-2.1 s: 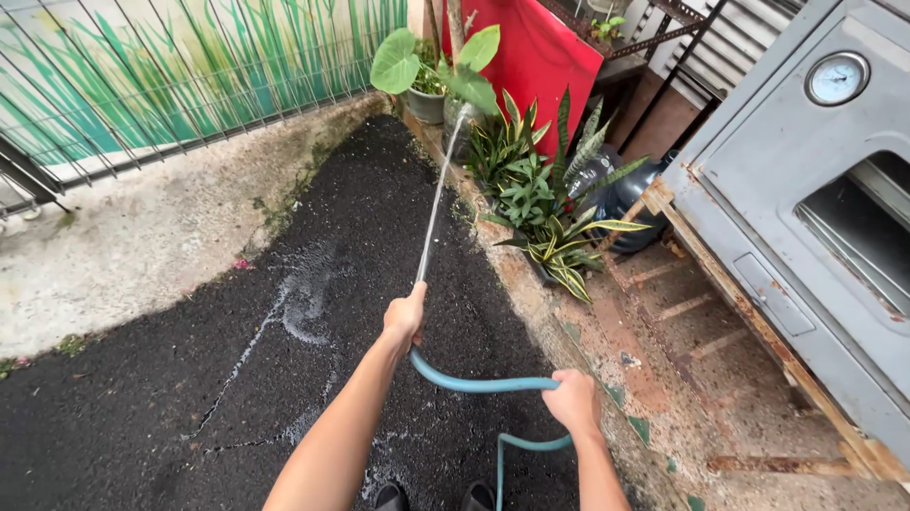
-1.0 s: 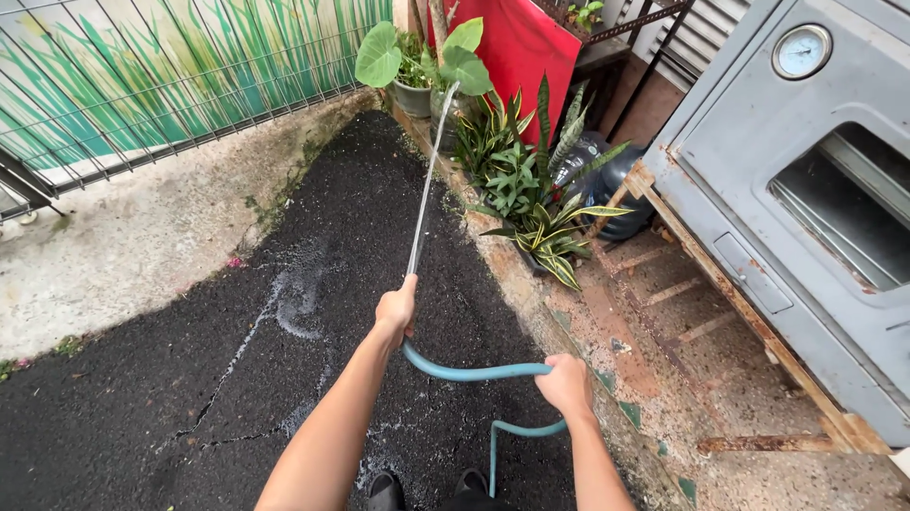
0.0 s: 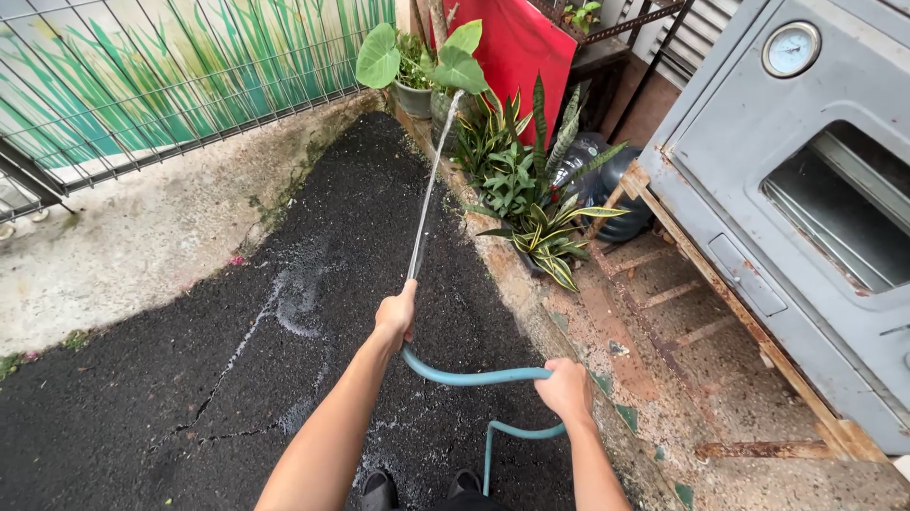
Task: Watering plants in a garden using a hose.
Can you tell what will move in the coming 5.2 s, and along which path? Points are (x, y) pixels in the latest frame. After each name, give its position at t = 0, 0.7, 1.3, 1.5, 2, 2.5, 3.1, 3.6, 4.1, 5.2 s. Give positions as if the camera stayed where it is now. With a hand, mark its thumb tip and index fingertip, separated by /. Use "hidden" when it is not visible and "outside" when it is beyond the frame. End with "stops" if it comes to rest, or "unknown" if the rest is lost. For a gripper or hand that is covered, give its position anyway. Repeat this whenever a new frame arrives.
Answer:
light blue garden hose: (476, 379) (486, 404) (487, 408) (486, 410) (490, 409) (471, 413) (474, 382) (399, 336) (437, 391) (504, 442)
left hand: (411, 280)/(411, 316) (427, 310)/(425, 343) (426, 308)/(425, 342) (428, 311)/(424, 345) (432, 305)/(428, 340) (440, 297)/(442, 333) (469, 426)/(471, 433) (334, 334)/(330, 341) (374, 394)/(365, 397) (428, 425)/(416, 429)
right hand: (543, 377)/(539, 385) (551, 394)/(552, 399) (549, 406)/(547, 411) (549, 409)/(546, 415) (551, 411)/(549, 417) (471, 415)/(475, 419) (471, 279)/(464, 282) (504, 284)/(490, 281) (543, 303)/(523, 313) (591, 342)/(591, 369)

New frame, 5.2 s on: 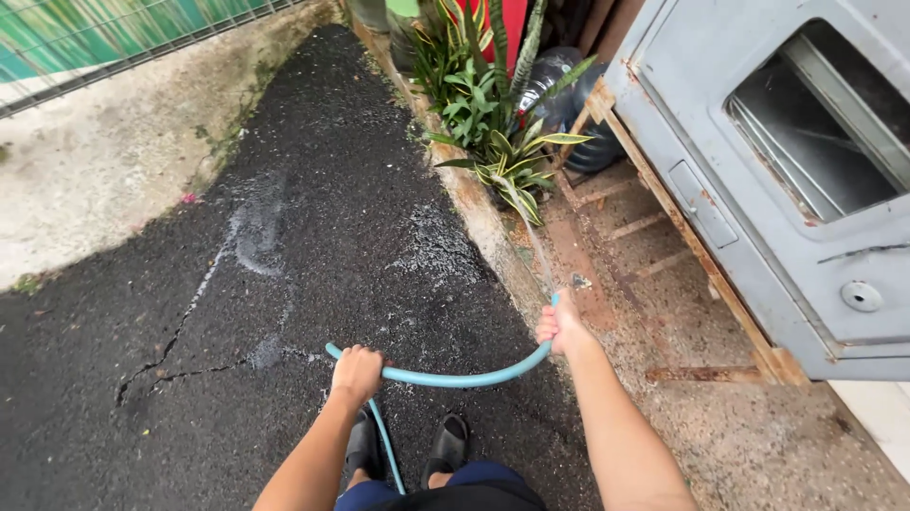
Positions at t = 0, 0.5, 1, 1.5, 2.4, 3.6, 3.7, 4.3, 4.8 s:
light blue garden hose: (464, 382) (464, 388) (453, 390) (366, 389) (361, 387) (405, 399) (398, 385) (375, 201) (383, 116)
left hand: (389, 365)/(377, 369) (388, 371)/(383, 370) (371, 366)/(380, 361) (309, 333)/(307, 330) (315, 303)/(307, 305) (350, 315)/(340, 318) (345, 304)/(335, 310) (267, 114)/(269, 134) (255, 20)/(260, 52)
right hand: (559, 285)/(556, 312) (573, 294)/(561, 323) (571, 314)/(554, 342) (497, 347)/(473, 367) (478, 356)/(460, 378) (515, 350)/(502, 377) (511, 334)/(499, 363) (518, 119)/(514, 160) (545, 17)/(541, 64)

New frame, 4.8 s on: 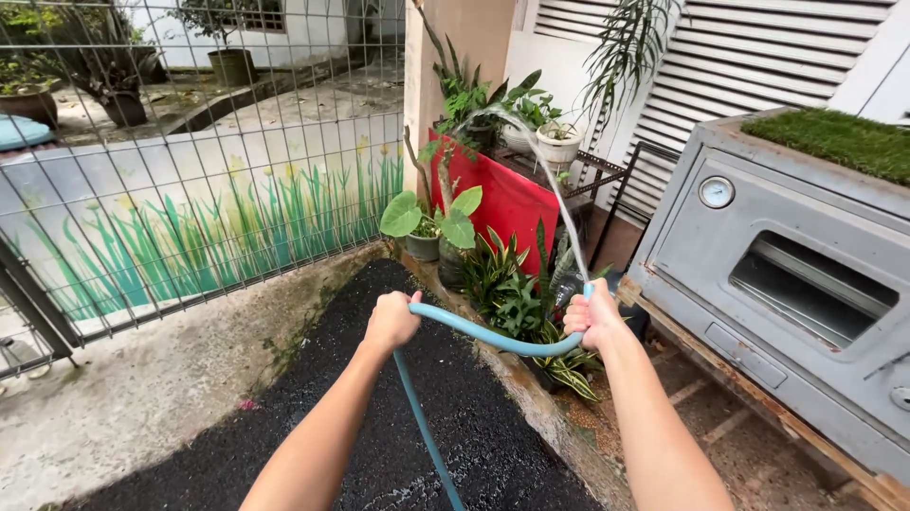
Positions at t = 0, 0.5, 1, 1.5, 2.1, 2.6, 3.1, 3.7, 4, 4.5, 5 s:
light blue garden hose: (498, 341) (505, 331) (500, 335) (504, 340) (501, 343) (502, 349) (505, 351) (515, 359) (520, 362) stops
left hand: (422, 295)/(415, 312) (426, 285)/(413, 303) (426, 298)/(418, 315) (431, 305)/(420, 325) (430, 309)/(420, 328) (432, 313)/(422, 333) (434, 315)/(425, 335) (446, 321)/(437, 338) (453, 323)/(442, 342) stops
right hand: (585, 279)/(591, 301) (590, 274)/(595, 298) (589, 273)/(594, 295) (592, 276)/(595, 299) (589, 284)/(595, 305) (594, 286)/(595, 309) (593, 292)/(597, 314) (607, 301)/(612, 323) (612, 305)/(618, 326) stops

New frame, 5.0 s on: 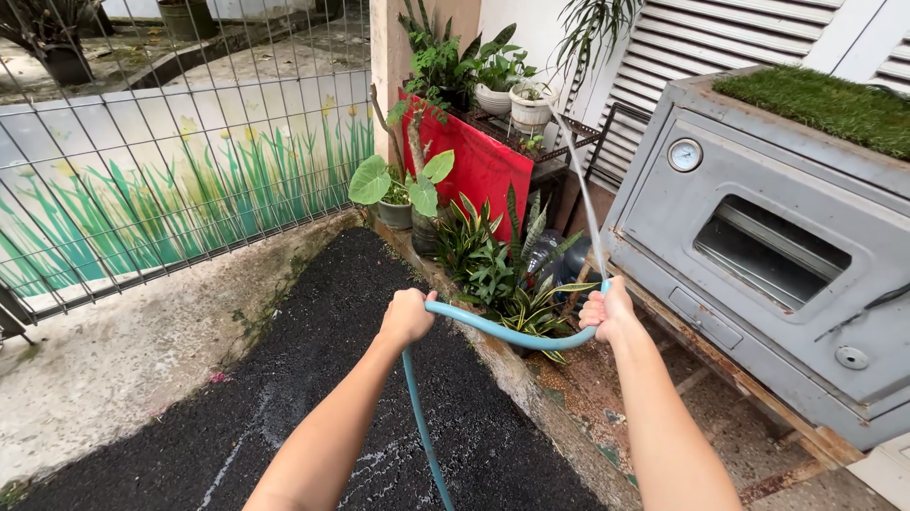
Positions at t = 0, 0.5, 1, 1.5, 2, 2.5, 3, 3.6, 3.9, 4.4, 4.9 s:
light blue garden hose: (506, 335) (508, 339) (510, 341) (521, 342) (522, 350) (523, 357) (523, 355) (524, 358) (525, 360) (524, 362) (518, 361)
left hand: (436, 295)/(424, 313) (440, 298)/(429, 317) (441, 301)/(429, 320) (452, 304)/(439, 323) (456, 307)/(441, 328) (458, 312)/(444, 332) (456, 312)/(444, 331) (457, 314)/(445, 335) (458, 317)/(444, 335) (457, 317)/(445, 337) (450, 319)/(437, 339)
right hand: (606, 277)/(609, 299) (606, 282)/(609, 304) (606, 279)/(609, 301) (625, 284)/(627, 308) (625, 298)/(627, 320) (622, 307)/(625, 328) (626, 299)/(627, 322) (625, 302)/(627, 324) (629, 304)/(630, 327) (626, 306)/(627, 328) (616, 302)/(619, 324)

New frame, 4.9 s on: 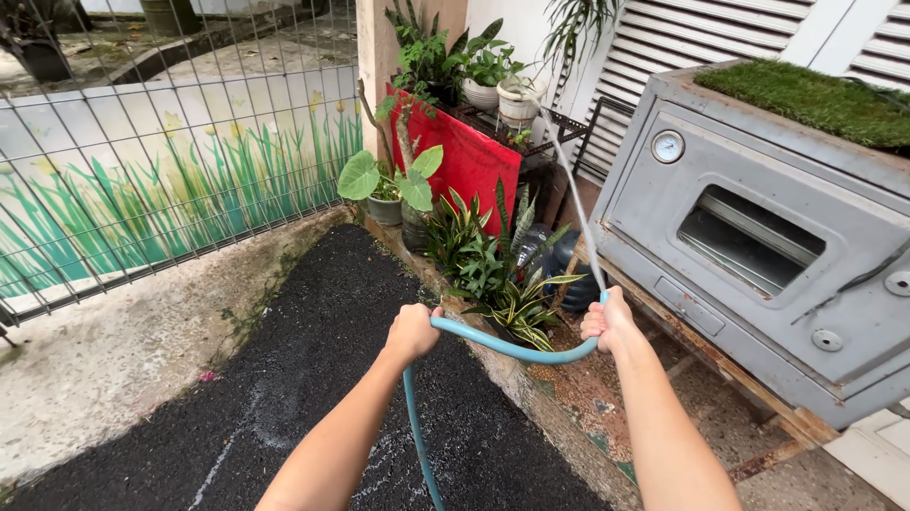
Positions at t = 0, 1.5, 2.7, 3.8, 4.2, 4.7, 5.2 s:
light blue garden hose: (510, 349) (481, 332) (449, 411) (459, 410) stops
left hand: (443, 310)/(430, 330) (414, 303)/(405, 321) (381, 379)/(373, 397) (393, 377)/(385, 396) stops
right hand: (604, 289)/(608, 310) (569, 264)/(573, 283) (520, 337)/(515, 356) (532, 340)/(529, 358) stops

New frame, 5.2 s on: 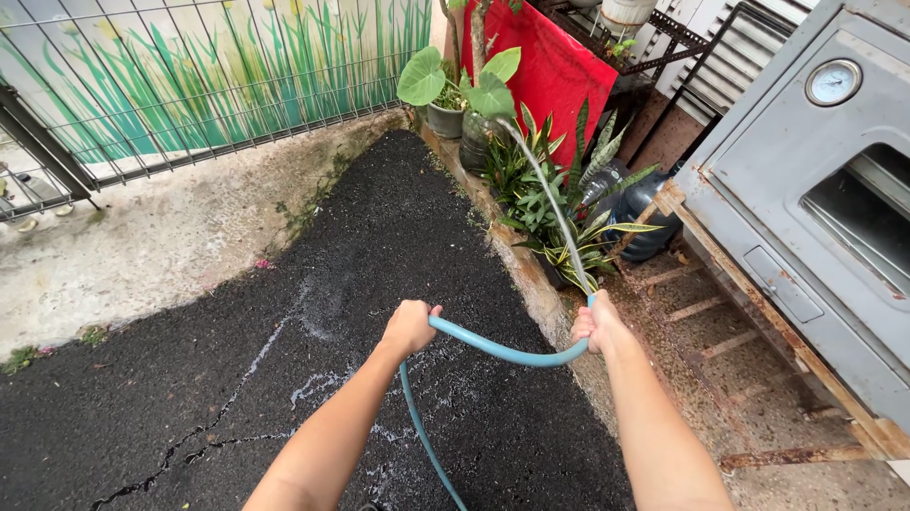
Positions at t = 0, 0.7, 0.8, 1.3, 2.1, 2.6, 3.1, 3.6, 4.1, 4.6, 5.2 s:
light blue garden hose: (506, 353) (508, 362) (510, 369) (523, 417) (531, 379) (507, 364) (522, 437) (506, 344) (502, 314) (516, 357) (514, 432)
left hand: (442, 309)/(431, 326) (444, 315)/(431, 331) (447, 321)/(434, 336) (465, 360)/(447, 372) (465, 343)/(451, 357) (441, 332)/(431, 345) (467, 378)/(447, 387) (435, 309)/(420, 324) (430, 284)/(418, 301) (449, 312)/(435, 328) (454, 373)/(438, 381)
right hand: (598, 292)/(589, 310) (599, 300)/(594, 322) (598, 312)/(594, 332) (612, 367)/(607, 387) (627, 281)/(628, 312) (605, 278)/(601, 305) (616, 389)/(611, 412) (598, 259)/(598, 287) (599, 227)/(596, 253) (609, 286)/(606, 311) (610, 381)/(604, 404)

